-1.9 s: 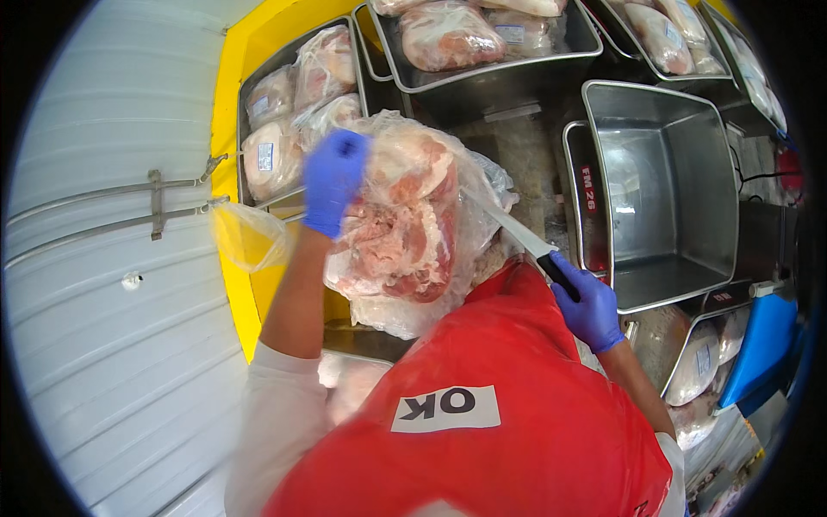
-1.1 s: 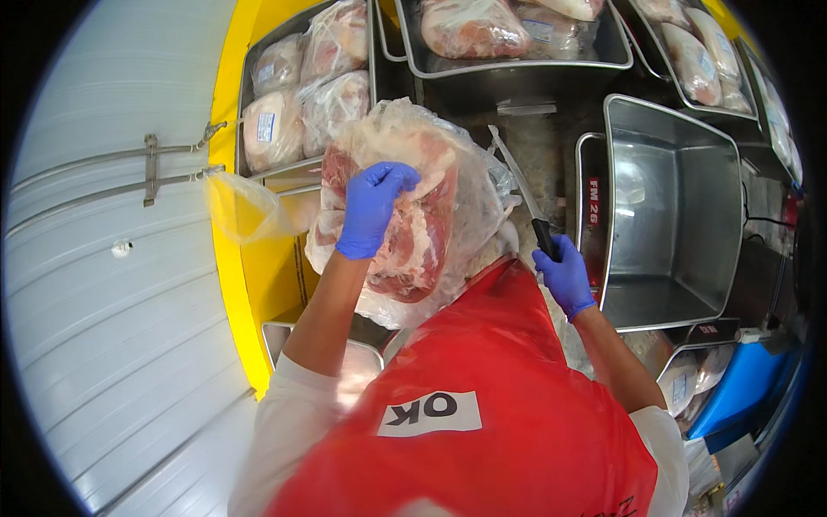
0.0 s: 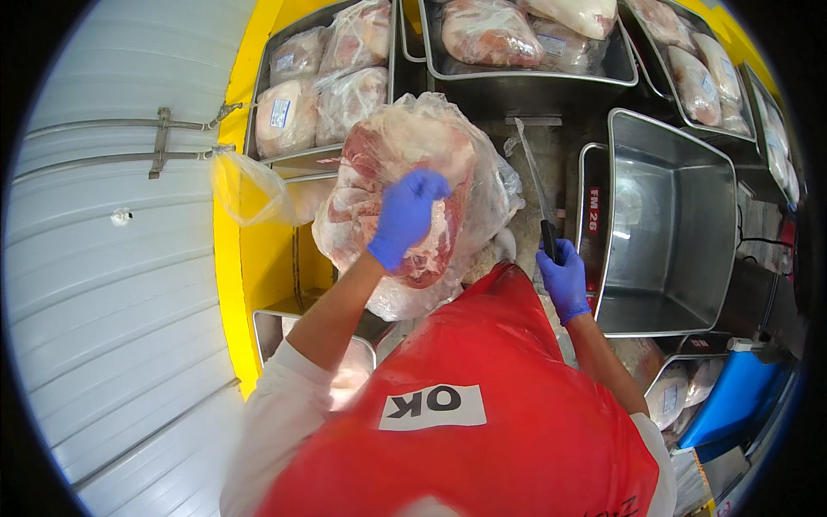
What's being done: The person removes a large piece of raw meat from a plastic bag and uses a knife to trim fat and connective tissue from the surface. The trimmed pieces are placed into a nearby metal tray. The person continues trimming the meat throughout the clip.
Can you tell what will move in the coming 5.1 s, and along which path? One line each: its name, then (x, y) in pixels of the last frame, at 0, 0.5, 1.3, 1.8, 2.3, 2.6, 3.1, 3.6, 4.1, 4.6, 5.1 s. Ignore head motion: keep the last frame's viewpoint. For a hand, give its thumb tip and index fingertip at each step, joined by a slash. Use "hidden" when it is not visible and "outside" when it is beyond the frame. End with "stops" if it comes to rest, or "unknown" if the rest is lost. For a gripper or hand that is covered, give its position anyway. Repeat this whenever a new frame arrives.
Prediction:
black-handled knife: (539, 194) (541, 205) (537, 211) (509, 231) (508, 221) (497, 234) (488, 234) (508, 220) (517, 211) (517, 129) (496, 130)
clear plastic meat bag: (446, 155) (445, 150) (445, 141) (428, 143) (386, 293) stops
left hand: (440, 182)/(442, 190) (439, 145)/(437, 140) (402, 117)/(402, 107) (397, 164)/(390, 153) (362, 143)/(346, 129) (360, 146)/(347, 134) (364, 141)/(350, 130) (409, 236)/(390, 207) (411, 232)/(391, 205) (405, 245)/(375, 208) (366, 288)/(325, 271)
right hand: (538, 252)/(543, 247) (542, 264)/(547, 260) (541, 270)/(548, 266) (536, 279)/(543, 255) (538, 261)/(544, 234) (515, 273)/(526, 250) (489, 276)/(504, 257) (519, 261)/(528, 242) (537, 252)/(552, 245) (494, 183)/(497, 180) (497, 172)/(502, 173)

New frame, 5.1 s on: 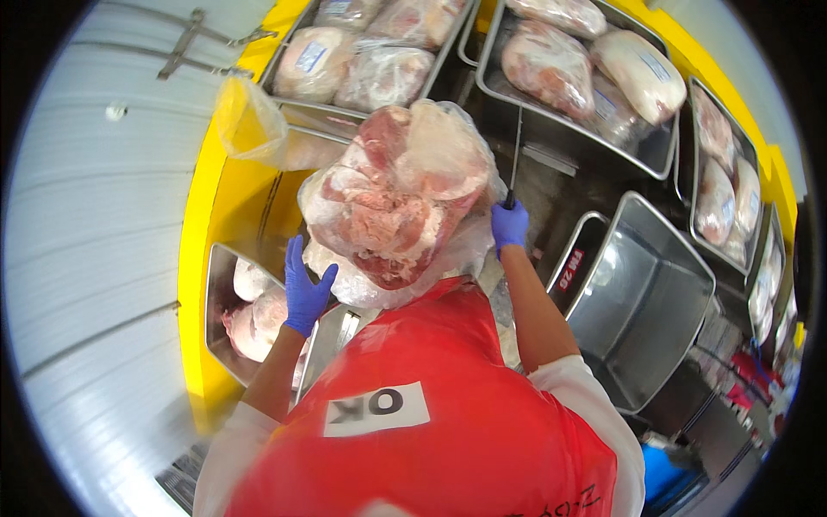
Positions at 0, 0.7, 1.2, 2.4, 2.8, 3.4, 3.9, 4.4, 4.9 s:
large piece of raw meat: (401, 194) (409, 196) (430, 205) (331, 205) (335, 206) (319, 211) (315, 215) (319, 211) (320, 211)
black-handled knife: (516, 162) (531, 176) (560, 143) (467, 162) (476, 198) (451, 158) (454, 167) (451, 160) (466, 136)
clear plastic meat bag: (446, 258) (446, 258) (446, 258) (431, 201) (427, 237) (401, 239) (396, 255) (421, 249) (421, 249)
left hand: (335, 267)/(301, 236) (328, 188)/(346, 186) (355, 223)/(376, 216) (358, 242)/(318, 189) (315, 238)/(281, 196) (268, 231)/(265, 208) (258, 202)/(285, 200) stops
right hand: (500, 203)/(503, 204) (497, 189)/(483, 179) (526, 181)/(511, 174) (463, 129)/(460, 131) (470, 217)/(474, 217) (428, 191)/(448, 160) (401, 226)/(407, 218) (445, 200)/(457, 194) (476, 174)/(493, 163)

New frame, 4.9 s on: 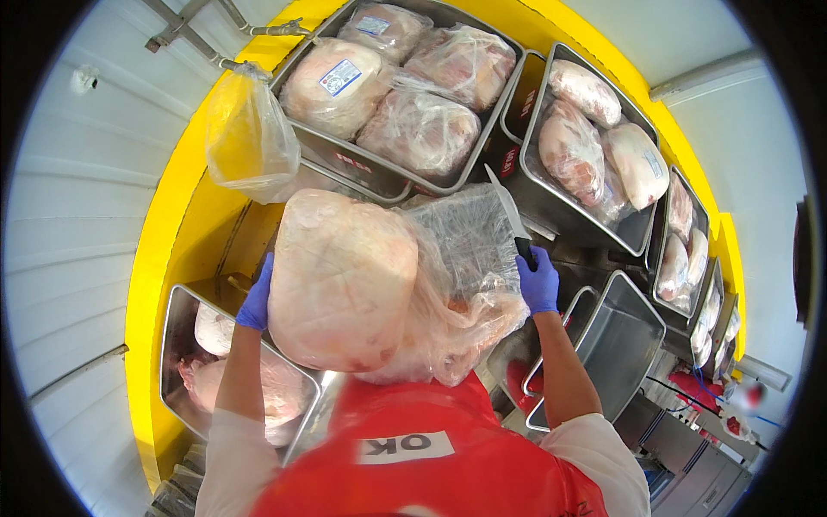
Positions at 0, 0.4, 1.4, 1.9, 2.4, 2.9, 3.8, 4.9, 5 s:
large piece of raw meat: (344, 279) (344, 280) (341, 286) (459, 287) (408, 284) (421, 292) (426, 290) (421, 297) (415, 287)
black-handled knife: (512, 220) (466, 147) (474, 160) stops
clear plastic meat bag: (452, 323) (452, 323) (452, 323) (452, 323) (451, 292) (440, 314) (431, 327) (457, 322) (458, 313)
left hand: (268, 256)/(296, 257) (270, 254)/(298, 254) (271, 238)/(300, 238) (381, 238)/(416, 239) (362, 235)/(362, 222) (395, 271)/(361, 226) (408, 319)/(402, 310) (483, 309)/(475, 266) (476, 315)/(476, 277)
right hand: (517, 258)/(530, 248) (477, 174)/(480, 160) (418, 261)/(392, 259) (547, 261)/(523, 249) (403, 270)/(420, 265) (465, 266)/(473, 254) (457, 327)/(457, 320) (469, 201)/(471, 195) (482, 201)/(482, 201)

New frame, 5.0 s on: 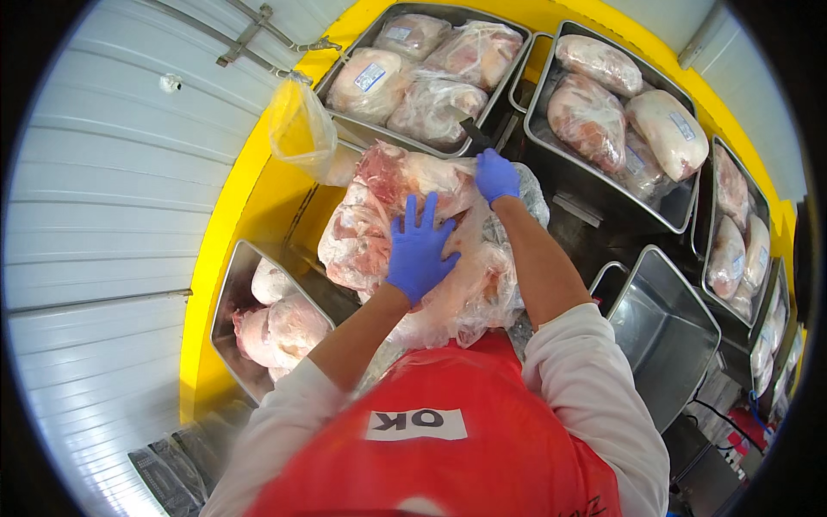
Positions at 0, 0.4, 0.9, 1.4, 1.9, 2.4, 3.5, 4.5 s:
large piece of raw meat: (392, 217) (396, 216) (400, 218) (400, 222) (401, 223) (401, 226) (394, 250) (377, 241)
clear plastic meat bag: (468, 274) (469, 276) (464, 280) (450, 293) (441, 290) (435, 293) (461, 301) (434, 307)
left hand: (455, 255)/(452, 216) (450, 257)/(449, 228) (431, 282)/(442, 250) (419, 291)/(433, 275) (382, 314)/(392, 299) (375, 299)/(356, 280) (364, 271)/(379, 270) (388, 289)/(390, 296)
right hand: (477, 159)/(482, 162) (507, 194)/(510, 202) (507, 242)/(517, 235) (476, 256)/(475, 254) (486, 224)/(501, 211) (465, 239)/(473, 233) (522, 294)/(525, 284) (465, 221)/(470, 172)

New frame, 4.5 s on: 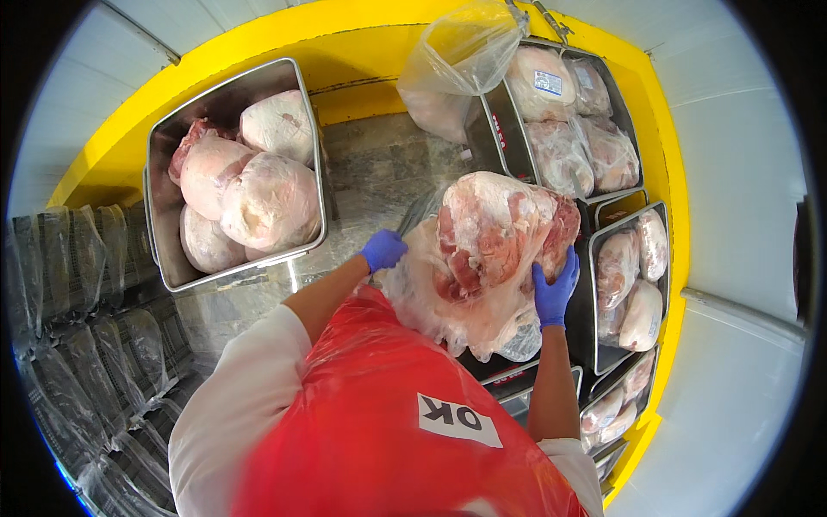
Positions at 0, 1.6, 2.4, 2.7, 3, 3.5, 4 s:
large piece of raw meat: (501, 235) (512, 259) (531, 274) stops
clear plastic meat bag: (446, 300) (525, 337) (561, 351) (584, 320) (562, 300) (566, 283) (569, 294)
left hand: (406, 246)/(399, 251) (483, 360)/(482, 361) (549, 325)/(562, 286) (561, 285)/(570, 261) (577, 294)/(575, 273) (589, 241)/(588, 223) (521, 279)/(542, 252)
right hand: (535, 266)/(572, 244) (563, 286)/(572, 259) (598, 332)/(610, 319) (610, 308)/(633, 297) (470, 332)/(491, 317) (500, 349)/(501, 343) (620, 266)/(641, 244)

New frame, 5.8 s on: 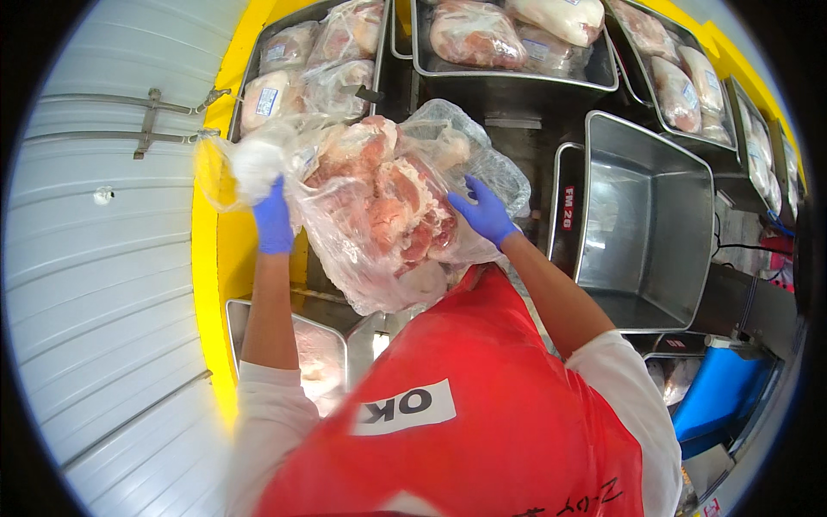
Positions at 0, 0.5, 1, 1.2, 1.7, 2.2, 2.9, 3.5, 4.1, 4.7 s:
clear plastic meat bag: (336, 220) (269, 199) (261, 202) (260, 205) (244, 225) (248, 228) (271, 258) (333, 207) (345, 205) (336, 209)
left hand: (280, 182)/(271, 170) (191, 177)/(200, 165) (180, 199)/(189, 187) (170, 223)/(180, 210) (127, 272)/(138, 256) (164, 238)/(170, 226) (213, 256)/(206, 246) (376, 242)/(342, 222) (389, 245)/(346, 230) (385, 251)/(346, 237)
right hand: (450, 199)/(464, 180) (449, 173)/(451, 184) (407, 158)/(403, 151) (425, 193)/(419, 189) (473, 173)/(473, 157) (422, 177)/(420, 165) (434, 167)/(434, 154) (445, 271)/(448, 265) (461, 256)/(462, 254) (464, 270)/(463, 275)

